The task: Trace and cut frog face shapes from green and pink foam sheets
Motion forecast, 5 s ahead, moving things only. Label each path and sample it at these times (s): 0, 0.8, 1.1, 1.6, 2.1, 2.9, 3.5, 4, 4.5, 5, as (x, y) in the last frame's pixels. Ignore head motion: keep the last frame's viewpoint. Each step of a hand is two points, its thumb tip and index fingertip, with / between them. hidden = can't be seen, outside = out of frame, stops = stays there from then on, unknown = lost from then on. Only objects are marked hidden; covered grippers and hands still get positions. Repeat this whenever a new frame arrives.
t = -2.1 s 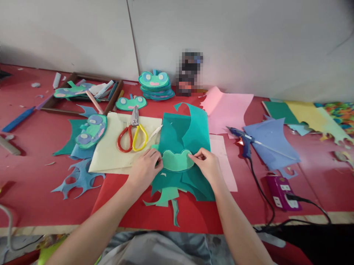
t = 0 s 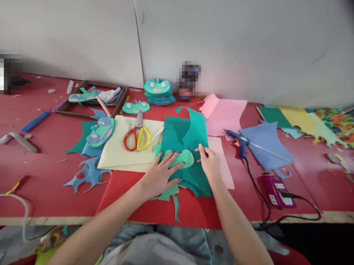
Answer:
light green frog face cutout: (179, 159) (178, 159) (180, 159) (181, 157) (180, 158) (182, 143) (181, 142) (183, 143) (183, 147) (183, 151)
right hand: (200, 146)/(195, 152) (197, 139)/(196, 151) (192, 143)/(193, 154) (194, 144)/(190, 147) (188, 148)/(189, 144) (194, 141)/(187, 142) (190, 143)/(188, 143) (191, 142)/(189, 143) (189, 145)/(187, 145) (192, 142)/(192, 153)

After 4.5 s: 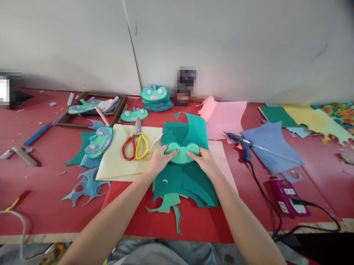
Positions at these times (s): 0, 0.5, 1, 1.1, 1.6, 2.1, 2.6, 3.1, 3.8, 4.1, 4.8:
light green frog face cutout: (182, 154) (182, 158) (183, 157) (184, 157) (190, 154) (186, 167) (186, 180) (183, 183) (182, 161) (182, 164) (187, 174)
left hand: (179, 150)/(177, 153) (178, 149)/(173, 158) (177, 146)/(176, 158) (177, 146)/(176, 160) (184, 154)/(182, 165) (187, 160)/(180, 174) (184, 155)/(177, 173) (185, 157)/(179, 173) (172, 144)/(173, 159) (175, 145)/(175, 155) (185, 157)/(182, 166)
right hand: (188, 152)/(187, 151) (191, 149)/(192, 160) (190, 151)/(190, 155) (190, 150)/(191, 154) (192, 149)/(190, 152) (187, 155)/(189, 166) (186, 156)/(191, 170) (188, 152)/(189, 164) (192, 148)/(188, 157) (186, 157)/(194, 162) (185, 160)/(181, 164)

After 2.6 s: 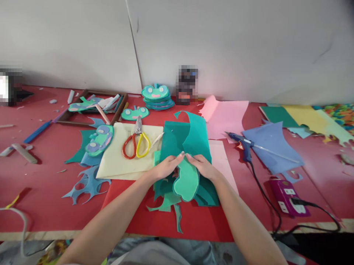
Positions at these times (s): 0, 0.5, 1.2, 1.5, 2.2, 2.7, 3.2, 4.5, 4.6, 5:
light green frog face cutout: (187, 179) (184, 181) (183, 160) (183, 163) (187, 173) (189, 176) (188, 181) (185, 189) (186, 190) (185, 181)
left hand: (185, 154)/(178, 172) (187, 156)/(180, 172) (173, 143)/(174, 158) (176, 144)/(176, 154) (186, 156)/(183, 165) (185, 156)/(182, 168) (187, 160)/(179, 169) (189, 163)/(178, 177) (188, 163)/(178, 178) (191, 171)/(187, 179)
right hand: (187, 155)/(192, 169) (189, 150)/(190, 163) (193, 147)/(189, 156) (187, 155)/(195, 161) (186, 159)/(181, 163) (185, 163)/(180, 167) (183, 170)/(183, 174) (185, 177)/(185, 182) (184, 176)/(186, 184) (187, 158)/(193, 175)

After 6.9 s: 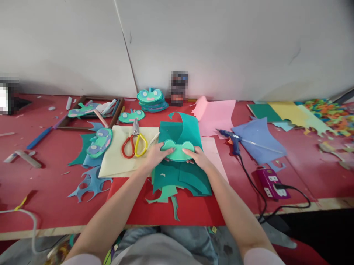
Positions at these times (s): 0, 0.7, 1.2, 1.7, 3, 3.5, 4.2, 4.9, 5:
light green frog face cutout: (178, 152) (178, 149) (180, 143) (177, 148) (178, 149) (179, 151) (178, 152) (178, 161) (178, 161)
left hand: (176, 149)/(173, 150) (168, 140)/(171, 152) (176, 147)/(174, 157) (177, 152)/(174, 161) (180, 156)/(177, 164) (178, 152)/(177, 163) (179, 152)/(176, 163) (178, 153)/(177, 155) (178, 153)/(177, 156)
right hand: (182, 149)/(186, 158) (187, 143)/(187, 153) (187, 142)/(188, 152) (180, 152)/(186, 159) (180, 152)/(183, 159) (181, 150)/(185, 161) (182, 148)/(184, 157) (181, 152)/(184, 158) (180, 153)/(184, 159)

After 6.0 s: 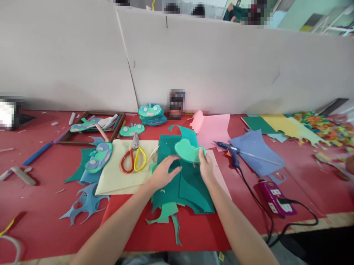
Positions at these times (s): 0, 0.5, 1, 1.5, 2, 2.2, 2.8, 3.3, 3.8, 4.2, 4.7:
light green frog face cutout: (189, 152) (184, 151) (178, 148) (161, 118) (160, 125) (159, 127) (153, 132) stops
white pen: (153, 154) (153, 154) (153, 154) (153, 154) (153, 154) (153, 154) (153, 154) (153, 154) (152, 158) (159, 156) (201, 166)
left hand: (181, 167)/(181, 161) (181, 169)/(181, 156) (183, 174)/(182, 160) (182, 174)/(182, 160) (182, 173)/(182, 160) (182, 173)/(181, 160) (181, 174)/(181, 160) (181, 175)/(180, 162) (178, 175)/(182, 162) stops
right hand: (201, 151)/(195, 156) (199, 151)/(192, 149) (190, 149)/(190, 156) (173, 121)/(171, 123) (169, 127)/(170, 132) (167, 131)/(168, 133) (165, 129)/(169, 133) (158, 140)/(159, 145) (162, 162)/(161, 151) (165, 155)/(161, 149) (197, 161)/(193, 156)

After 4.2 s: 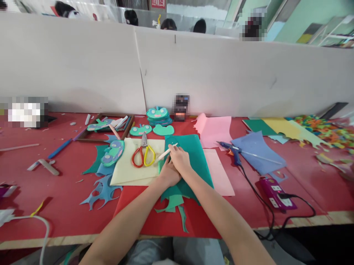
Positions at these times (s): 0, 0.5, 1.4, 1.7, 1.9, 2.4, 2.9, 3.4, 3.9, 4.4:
white pen: (165, 153) (204, 161) (215, 165) (220, 167) (221, 167) (219, 169) (219, 167) (215, 168) stops
dark green foam sheet: (185, 167) (185, 167) (187, 165) (188, 164) (188, 166) (189, 178) (187, 167) (182, 169) (184, 174) (185, 195)
left hand: (183, 171)/(187, 161) (183, 171)/(186, 160) (158, 156)/(160, 152) (160, 160)/(160, 166) (162, 161)/(162, 162) (161, 162)/(164, 158) (163, 162)/(162, 159) (165, 165)/(166, 162) (165, 166)/(168, 162) (167, 172)/(170, 172)
right hand: (171, 152)/(168, 147) (201, 157)/(198, 153) (206, 159)/(209, 159) (208, 159)/(213, 160) (208, 161)/(213, 160) (209, 164)/(210, 161) (206, 161)/(208, 158) (203, 161)/(201, 159) (202, 166)/(203, 162) (204, 167)/(206, 167)

